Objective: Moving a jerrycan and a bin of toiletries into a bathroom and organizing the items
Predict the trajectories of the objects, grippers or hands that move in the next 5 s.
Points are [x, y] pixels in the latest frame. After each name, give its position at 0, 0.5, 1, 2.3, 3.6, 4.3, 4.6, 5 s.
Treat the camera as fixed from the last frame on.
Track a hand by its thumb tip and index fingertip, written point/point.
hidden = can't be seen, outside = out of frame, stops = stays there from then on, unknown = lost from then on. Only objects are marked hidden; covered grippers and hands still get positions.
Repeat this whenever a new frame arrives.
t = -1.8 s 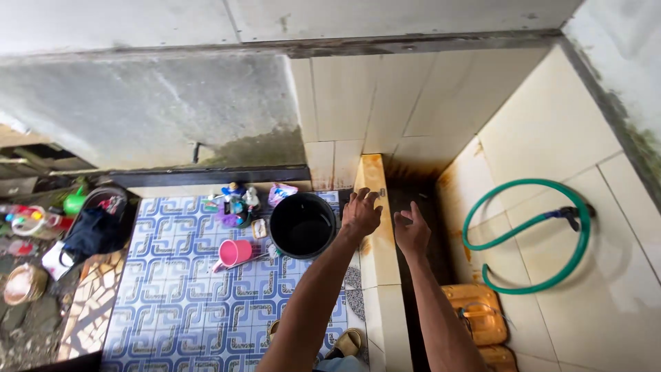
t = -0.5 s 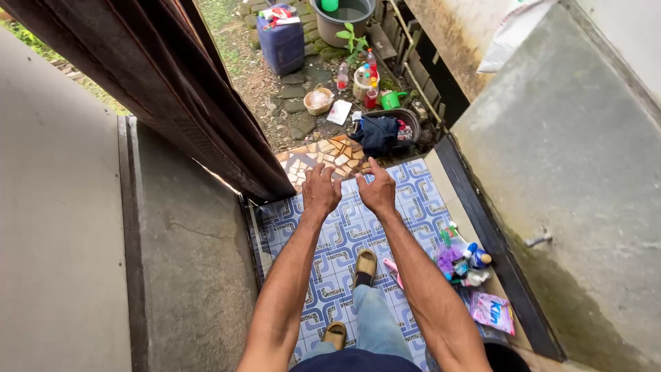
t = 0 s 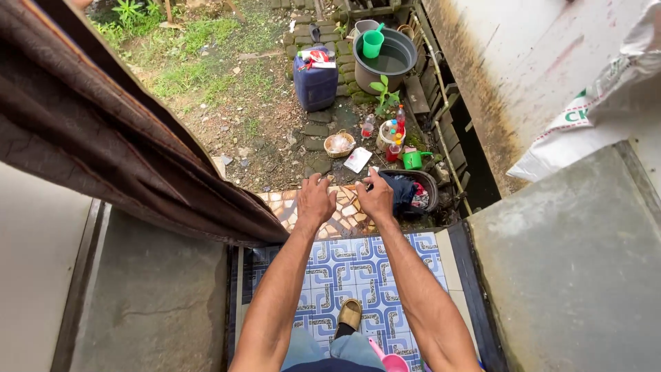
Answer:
red razor: hidden hidden hidden hidden [301, 34] [309, 56] [312, 64] [313, 64]
green toothbrush: hidden hidden hidden hidden [297, 38] [304, 59] [307, 66] [307, 66]
red toothbrush: hidden hidden hidden hidden [295, 38] [302, 58] [305, 66] [306, 66]
left hand: [334, 193]/[329, 184] [306, 125]/[299, 122] [284, 66]/[281, 65] [261, 27]/[262, 26] [284, 16]/[290, 16] [306, 39]/[309, 40] [311, 49]/[310, 49] [313, 48]/[309, 48]
right hand: [358, 184]/[369, 168] [326, 123]/[335, 110] [307, 67]/[315, 57] [274, 33]/[286, 35] [298, 38]/[305, 47] [311, 41]/[308, 51] [315, 50]/[308, 56] [314, 50]/[308, 54]

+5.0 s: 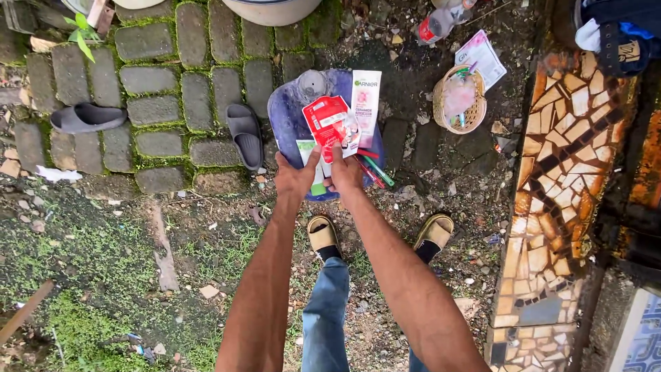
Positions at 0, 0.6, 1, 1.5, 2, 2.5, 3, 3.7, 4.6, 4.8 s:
blue jerrycan: [325, 134] [339, 143] [399, 124] [623, 102] outside outside outside outside outside outside
white and pink Garnier tube: [365, 106] [373, 102] [478, 92] outside outside outside outside outside outside outside
red Nuvo soap pouch: [332, 126] [343, 130] [437, 120] outside outside outside outside outside outside outside
white tube with green cap: [312, 167] [320, 174] [401, 161] outside outside outside outside outside outside outside
red razor: [367, 153] [382, 155] [479, 160] outside outside outside outside outside outside outside
green toothbrush: [377, 169] [397, 175] [484, 185] outside outside outside outside outside outside outside
red toothbrush: [372, 175] [389, 179] [476, 188] outside outside outside outside outside outside outside
left hand: [320, 149]/[279, 156] [342, 161]/[293, 163] [428, 162]/[362, 146] outside outside outside outside outside unknown
right hand: [335, 144]/[329, 165] [346, 151]/[345, 166] [467, 150]/[446, 167] outside outside outside outside outside outside unknown

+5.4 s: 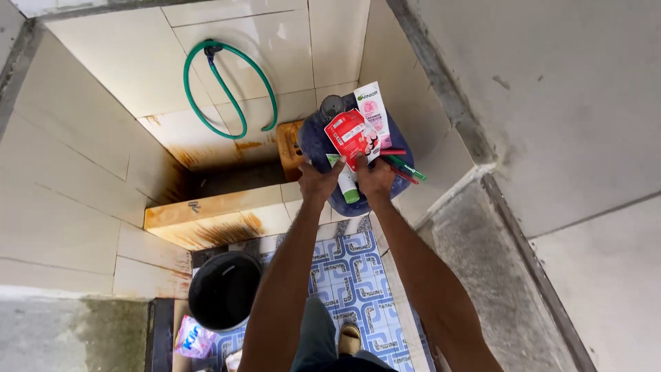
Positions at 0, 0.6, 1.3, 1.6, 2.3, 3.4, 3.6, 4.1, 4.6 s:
blue jerrycan: [354, 155] [338, 73] [344, 58] [345, 62] [345, 73] [342, 66] stops
white and pink Garnier tube: [373, 114] [355, 45] [362, 34] [360, 39] [358, 53] [353, 44] stops
red Nuvo soap pouch: [352, 137] [339, 62] [346, 48] [346, 53] [344, 66] [341, 57] stops
white tube with green cap: [344, 179] [325, 77] [332, 56] [333, 60] [332, 73] [329, 62] stops
red razor: [391, 152] [363, 65] [367, 50] [367, 55] [364, 69] [361, 58] [362, 60] [359, 63] hidden
green toothbrush: [407, 168] [372, 78] [373, 61] [373, 66] [371, 79] [367, 68] [370, 71] hidden hidden
red toothbrush: [404, 176] [371, 85] [372, 68] [372, 72] [369, 86] [366, 75] hidden hidden hidden
left hand: [344, 156]/[307, 164] [322, 62]/[307, 78] [324, 55]/[315, 63] [322, 60]/[315, 65] [323, 73]/[316, 77] [321, 74]/[315, 79] [320, 74]/[314, 79] [323, 61]/[316, 63] [339, 58]/[333, 56]
right hand: [358, 154]/[364, 165] [340, 73]/[344, 89] [347, 52]/[348, 64] [348, 58]/[349, 70] [347, 69]/[347, 80] [343, 57]/[343, 67] [347, 61]/[350, 68] [362, 64]/[366, 66] [355, 62]/[361, 64]

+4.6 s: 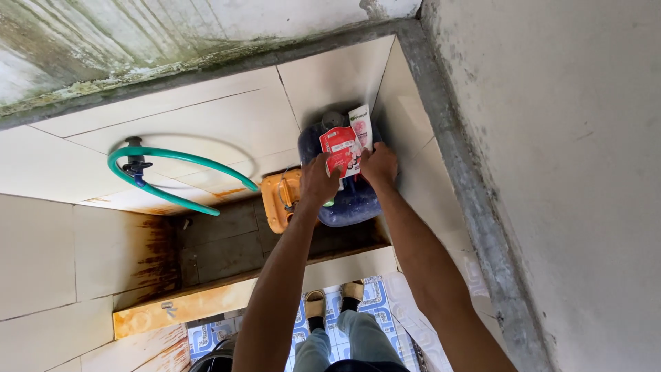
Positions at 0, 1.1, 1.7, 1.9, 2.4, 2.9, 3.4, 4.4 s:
white and pink Garnier tube: [362, 128] [354, 132] [416, 24] [427, 6] outside outside outside outside
red Nuvo soap pouch: [342, 151] [335, 144] [339, 159] [339, 159] [339, 159] [339, 159] [337, 156] [385, 93]
left hand: [339, 168]/[330, 155] [348, 173]/[341, 164] [395, 70]/[394, 50] [396, 65]/[404, 41] [395, 60]/[405, 30] [390, 61]/[395, 28] [337, 139]/[341, 129] [370, 84]/[368, 81]
right hand: [364, 150]/[374, 145] [361, 150]/[368, 148] [408, 60]/[417, 55] [413, 49]/[421, 50] [414, 34]/[422, 27] [408, 42]/[419, 32] [345, 140]/[353, 134] [416, 84]/[402, 87]

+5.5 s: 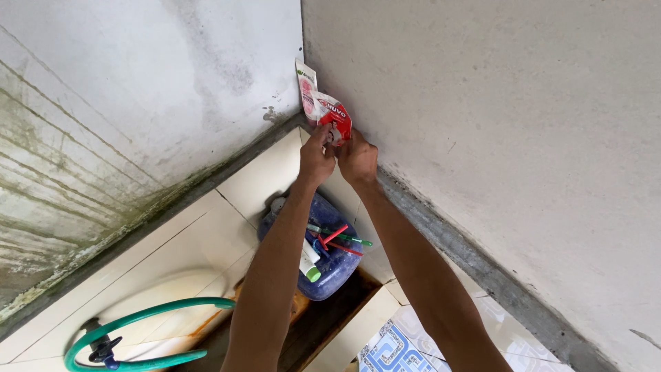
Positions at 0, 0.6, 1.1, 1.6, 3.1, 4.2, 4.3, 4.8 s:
white tube with green cap: [308, 266] [308, 266] [308, 266] [308, 266] [341, 162] [363, 139] stops
left hand: [333, 142]/[330, 123] [337, 139]/[326, 114] [337, 137]/[330, 113] [325, 147]/[318, 125] [341, 172]/[328, 155] [356, 158]/[352, 146] [359, 158]/[352, 148] [355, 156]/[349, 140]
right hand: [345, 141]/[344, 137] [347, 142]/[348, 139] [342, 151]/[343, 131] [341, 157]/[342, 146] [346, 184]/[356, 172] [362, 164]/[369, 153] stops

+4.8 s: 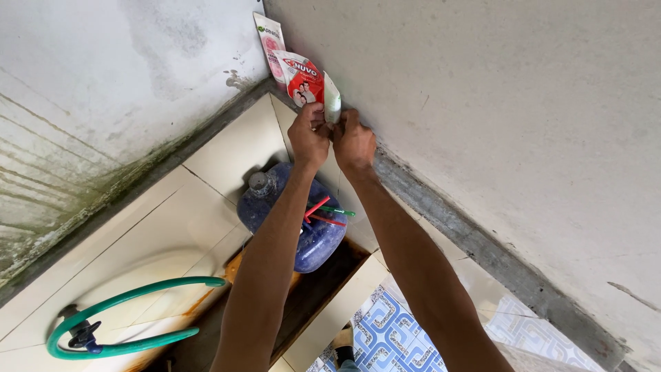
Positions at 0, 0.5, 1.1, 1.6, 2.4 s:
small white toothpaste tube: [292, 227] [292, 227] [280, 217] [278, 219] [338, 138]
left hand: [330, 121]/[322, 104] [309, 131]/[305, 124] [284, 220]/[275, 216] [284, 220]/[277, 220] [339, 147]/[329, 132]
right hand: [335, 126]/[343, 120] [336, 136]/[341, 128] [286, 232]/[291, 221] [285, 230]/[290, 223] [338, 156]/[348, 139]

